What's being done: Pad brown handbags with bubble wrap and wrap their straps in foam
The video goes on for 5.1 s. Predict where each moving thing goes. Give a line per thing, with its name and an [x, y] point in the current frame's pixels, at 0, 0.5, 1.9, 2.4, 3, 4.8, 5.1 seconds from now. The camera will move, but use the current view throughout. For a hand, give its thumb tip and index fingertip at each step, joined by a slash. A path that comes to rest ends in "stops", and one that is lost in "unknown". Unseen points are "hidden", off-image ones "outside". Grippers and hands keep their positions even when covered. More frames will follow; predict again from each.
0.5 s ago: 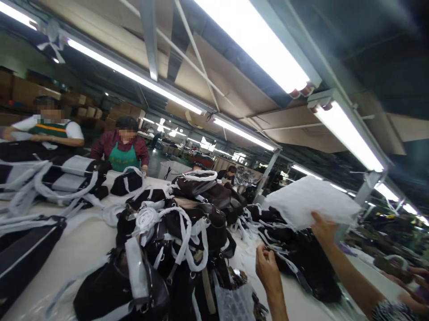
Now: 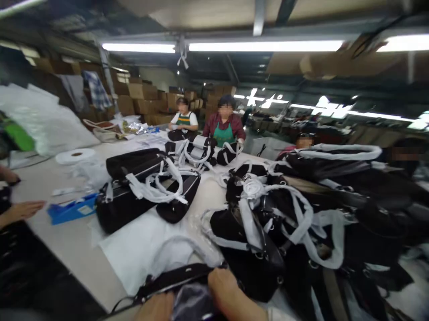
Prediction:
dark brown handbag with foam-wrapped handles: [184, 292] [192, 313] [232, 299] [202, 309] [176, 318] hidden outside
bubble wrap sheet: hidden hidden hidden [186, 318] [204, 272] [193, 303] [199, 291]
right hand: [204, 289]/[207, 282] [242, 311]/[224, 304] unknown

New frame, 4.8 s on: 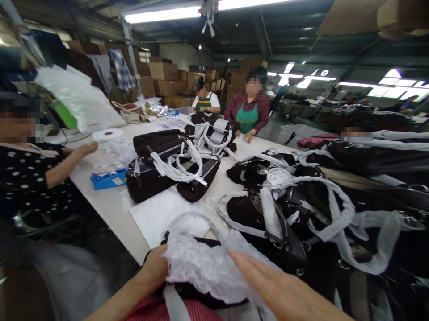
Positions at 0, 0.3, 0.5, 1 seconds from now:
dark brown handbag with foam-wrapped handles: hidden [188, 291] [189, 286] [189, 276]
bubble wrap sheet: [208, 267] [207, 258] [205, 267] [194, 278]
right hand: outside/[224, 254] [236, 270]/[206, 240] [245, 275]/[215, 250] [205, 299]/[193, 297]

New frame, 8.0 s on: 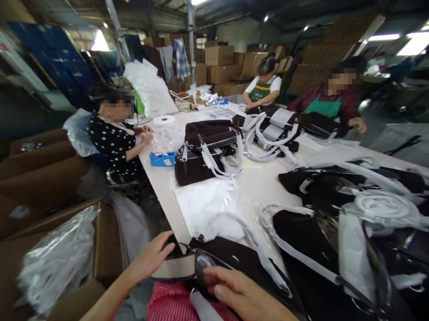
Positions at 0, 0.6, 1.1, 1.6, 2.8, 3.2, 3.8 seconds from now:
dark brown handbag with foam-wrapped handles: [231, 276] [213, 274] [228, 274] [219, 282] [241, 276] [248, 290] [244, 278]
left hand: [172, 244]/[174, 234] [155, 246]/[160, 254] [177, 254]/[179, 246] [200, 281]/[213, 291] [185, 239]/[184, 251] [237, 269]/[241, 275] [300, 300]/[305, 303]
right hand: [213, 290]/[202, 283] [200, 301]/[195, 249] unknown

